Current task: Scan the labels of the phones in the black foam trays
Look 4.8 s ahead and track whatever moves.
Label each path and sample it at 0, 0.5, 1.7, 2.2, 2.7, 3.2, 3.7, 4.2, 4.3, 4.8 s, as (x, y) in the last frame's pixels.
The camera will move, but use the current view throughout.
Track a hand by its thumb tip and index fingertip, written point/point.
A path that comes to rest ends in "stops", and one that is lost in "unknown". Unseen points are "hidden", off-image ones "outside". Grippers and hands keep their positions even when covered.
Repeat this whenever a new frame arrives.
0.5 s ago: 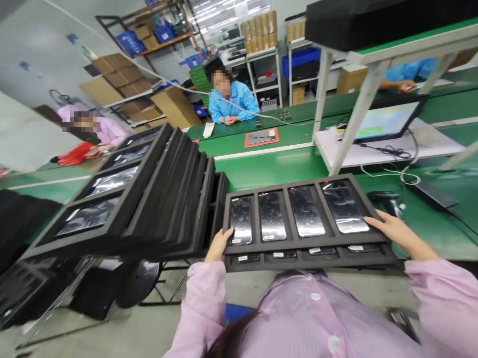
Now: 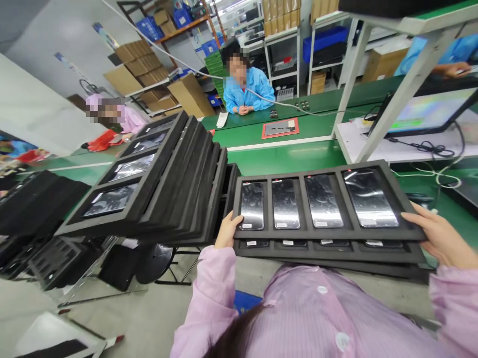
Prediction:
black foam tray of phones: (306, 203) (315, 191) (304, 177) (301, 178) (294, 167) (285, 163) (293, 168) (297, 167) (296, 167) (274, 170)
black foam tray of phones: (314, 246) (312, 233) (308, 220) (308, 223) (300, 218) (295, 206) stops
black foam tray of phones: (321, 264) (321, 264) (309, 233) (308, 236) (299, 229) (296, 219) stops
black foam tray of phones: hidden hidden (305, 244) (305, 244) (305, 244) (297, 231) stops
handheld barcode scanner: (422, 202) (422, 202) (422, 202) (422, 202) (422, 202) (422, 202) (422, 202) (411, 211) (418, 210) (384, 205)
left hand: (244, 217)/(242, 213) (246, 210)/(245, 204) (243, 199)/(242, 200) (239, 195)/(248, 201) (228, 197)/(236, 201) (236, 191)/(240, 194) (240, 195)/(239, 192) (239, 192)/(238, 191) stops
right hand: (396, 216)/(396, 200) (389, 204)/(385, 191) (386, 200)/(377, 198) unknown

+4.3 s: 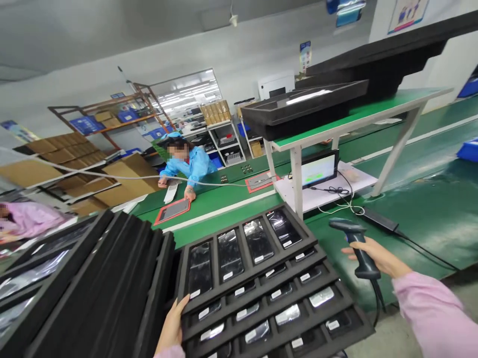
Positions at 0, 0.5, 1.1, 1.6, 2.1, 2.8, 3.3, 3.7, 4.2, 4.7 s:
black foam tray of phones: (243, 249) (244, 252) (241, 252) (237, 255) (230, 259) (226, 262) (226, 264) (226, 263) (231, 260) (236, 256)
handheld barcode scanner: (356, 245) (321, 262) (291, 282) (275, 293) (238, 315) (200, 340) (189, 347) outside (230, 348) (259, 332)
right hand: (344, 245)/(345, 243) (304, 258)/(306, 245) (276, 275)/(281, 265) (260, 283)/(268, 276) (225, 306)/(233, 294) (188, 328)/(198, 316) (178, 332)/(188, 318) (194, 352)/(203, 335) (214, 338)/(226, 319) (244, 318)/(254, 306)

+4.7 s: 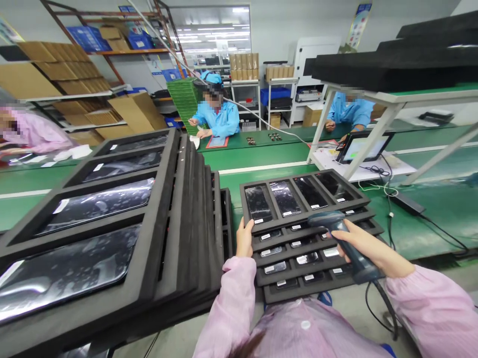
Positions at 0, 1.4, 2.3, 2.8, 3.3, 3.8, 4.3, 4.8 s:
handheld barcode scanner: (344, 241) (401, 222) (407, 247) (381, 254) (343, 266) (317, 277) (298, 279) (295, 300)
right hand: (329, 231)/(333, 227) (384, 216)/(383, 211) (391, 238)/(384, 234) (367, 247)/(363, 240) (332, 258)/(330, 252) (301, 267)/(304, 259) (284, 270)/(287, 262) (282, 288)/(283, 277)

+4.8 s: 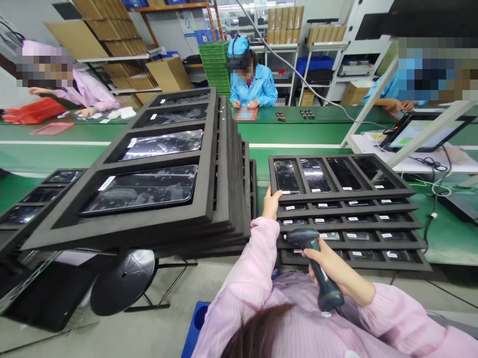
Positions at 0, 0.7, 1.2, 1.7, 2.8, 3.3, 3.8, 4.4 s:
handheld barcode scanner: (315, 263) (364, 263) (416, 260) (416, 265) (460, 291) (419, 292) (378, 284) (338, 267)
right hand: (304, 249)/(304, 243) (350, 253)/(350, 243) (394, 247)/(394, 241) (399, 253)/(395, 248) (439, 278)/(428, 260) (405, 280)/(398, 269) (370, 281)/(363, 266) (338, 273)/(327, 258)

